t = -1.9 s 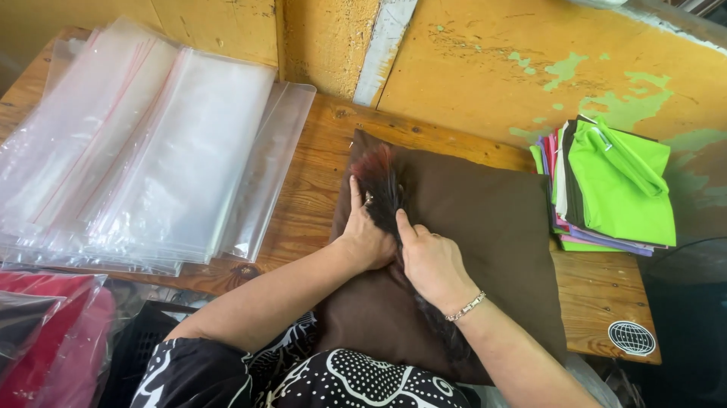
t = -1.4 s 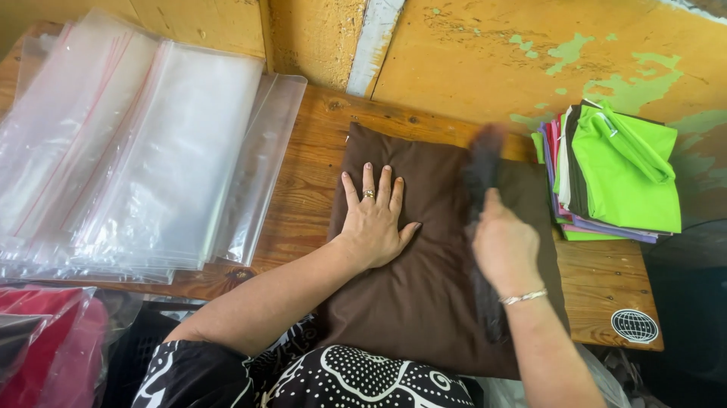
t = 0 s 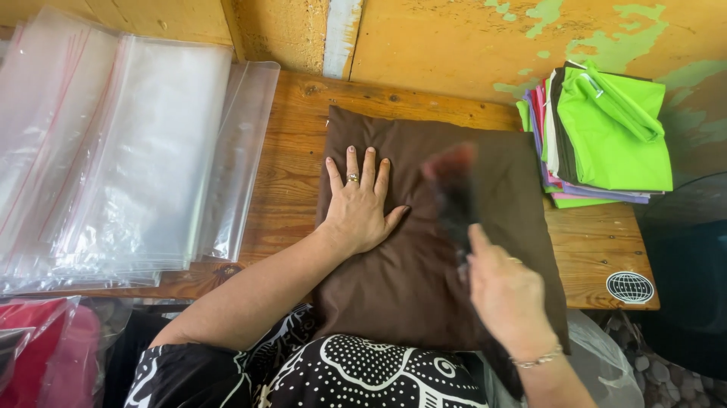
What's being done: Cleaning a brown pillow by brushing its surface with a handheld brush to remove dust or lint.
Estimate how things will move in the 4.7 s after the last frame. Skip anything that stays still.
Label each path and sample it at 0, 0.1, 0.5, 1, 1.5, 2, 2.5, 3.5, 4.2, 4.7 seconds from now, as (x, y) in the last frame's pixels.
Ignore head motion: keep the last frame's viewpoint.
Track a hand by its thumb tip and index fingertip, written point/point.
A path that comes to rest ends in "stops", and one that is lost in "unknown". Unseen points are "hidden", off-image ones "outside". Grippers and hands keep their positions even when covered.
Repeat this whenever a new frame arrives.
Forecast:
brown square pillow: (434, 230) (434, 230) (434, 230) (434, 230) (436, 224) (412, 204) (440, 223) stops
dark feather duster: (471, 249) (443, 252) (473, 196) (504, 210) (494, 191) (479, 123) (512, 173) (516, 176) (465, 177) (527, 185)
left hand: (406, 209)/(385, 160) (402, 210)/(384, 161) (406, 210)/(385, 163) (403, 211)/(380, 166) (365, 196)/(371, 201) (411, 227)/(392, 221) (400, 254)/(377, 211) (401, 160)/(403, 129) (398, 162)/(398, 137) (391, 159)/(388, 132)
right hand: (480, 260)/(479, 229) (453, 263)/(452, 228) (472, 203)/(482, 169) (493, 209)/(524, 196) (512, 233)/(518, 197) (485, 151)/(502, 140) (507, 194)/(532, 173) (511, 203)/(512, 170) (485, 220)/(484, 181) (528, 206)/(533, 180)

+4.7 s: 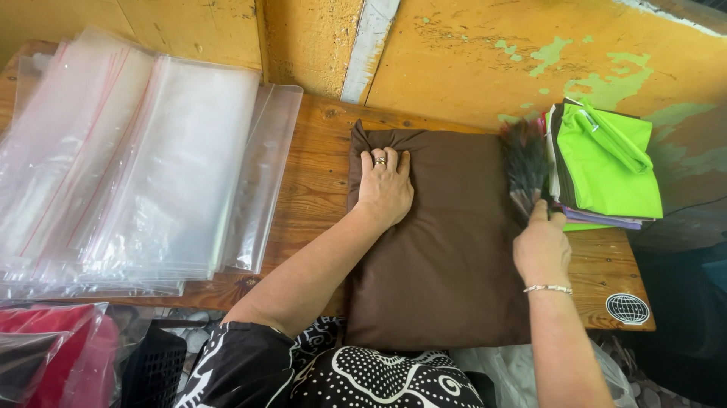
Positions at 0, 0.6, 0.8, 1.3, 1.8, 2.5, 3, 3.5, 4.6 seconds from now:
brown square pillow: (448, 236) (438, 233) (439, 237) (459, 235) (459, 235) (459, 235) (459, 235) (459, 235) (434, 222)
dark feather duster: (532, 210) (523, 226) (503, 186) (426, 204) (475, 213) (407, 227) (482, 204) (502, 224) (537, 228)
left hand: (406, 181)/(403, 156) (381, 191)/(373, 190) (383, 224)/(383, 229) (432, 210)/(403, 162) (421, 225)/(399, 194) (408, 223)/(400, 203) (411, 223)/(401, 181) (440, 258)/(414, 203) (394, 273)/(386, 234)
right hand: (533, 230)/(537, 205) (524, 249)/(534, 230) (518, 211)/(523, 183) (450, 226)/(444, 197) (491, 249)/(494, 219) (446, 244)/(434, 215) (500, 231)/(500, 206) (510, 255)/(517, 241) (540, 244)/(545, 241)

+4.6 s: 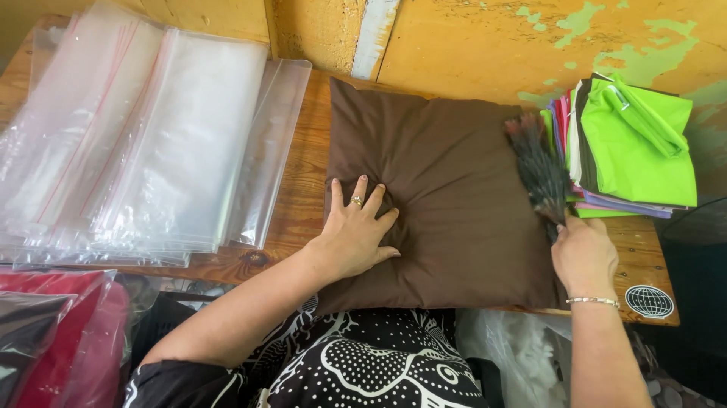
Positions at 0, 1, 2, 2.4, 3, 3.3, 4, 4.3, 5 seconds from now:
brown square pillow: (441, 202) (426, 217) (425, 217) (425, 217) (425, 217) (432, 215) (447, 190) (437, 193) (422, 215)
dark feather duster: (554, 213) (537, 210) (399, 213) (466, 144) (495, 146) (522, 206) (453, 202) (537, 196) (519, 197)
left hand: (399, 253)/(392, 214) (415, 221)/(426, 169) (460, 268)/(452, 236) (453, 267)/(458, 221) (450, 258)/(450, 215) (402, 222)/(384, 167) (425, 219)/(396, 176) (418, 224)/(401, 179) (427, 190)/(407, 142)
right hand: (557, 229)/(562, 227) (535, 224)/(547, 229) (431, 215)/(417, 202) (479, 164)/(478, 149) (499, 156)/(510, 148) (512, 223)/(539, 212) (479, 223)/(472, 199) (534, 212)/(545, 204) (533, 218)/(531, 203)

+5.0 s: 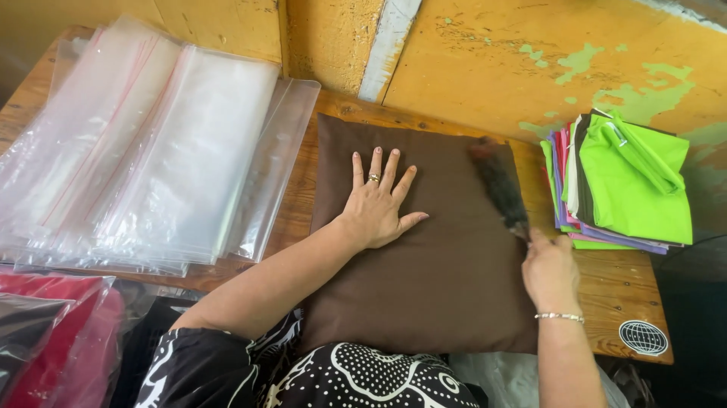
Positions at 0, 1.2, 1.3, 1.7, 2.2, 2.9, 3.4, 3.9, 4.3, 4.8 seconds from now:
brown square pillow: (420, 238) (433, 224) (428, 225) (428, 225) (428, 224) (432, 205) (421, 201) stops
dark feather duster: (518, 224) (564, 202) (530, 204) (529, 211) (546, 207) (522, 214) (429, 199) (425, 201) (495, 206) (526, 231)
left hand: (427, 214)/(409, 166) (434, 184)/(428, 153) (436, 206)/(420, 160) (430, 224)/(414, 176) (403, 198)/(417, 198) (434, 220)/(416, 174) (443, 235)/(426, 167) (443, 235)/(428, 168) (442, 228)/(423, 167) (438, 228)/(420, 179)
right hand: (530, 247)/(529, 232) (551, 222)/(576, 208) (529, 234)/(542, 213) (539, 229)/(539, 215) (532, 229)/(554, 219) (537, 235)/(536, 220) (453, 208)/(438, 196) (444, 227)/(447, 219) (495, 226)/(503, 225) (523, 254)/(528, 251)

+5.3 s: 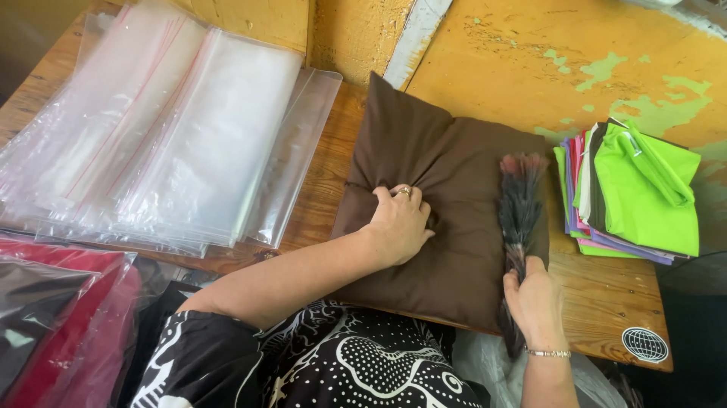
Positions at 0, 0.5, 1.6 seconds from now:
brown square pillow: (441, 206) (437, 232) (437, 232)
dark feather duster: (516, 249) (463, 237) (432, 234)
left hand: (430, 237)/(419, 209) (434, 209)/(420, 170) (445, 196)/(418, 142)
right hand: (517, 273)/(525, 272) (477, 263)/(481, 235) (453, 248)/(453, 220)

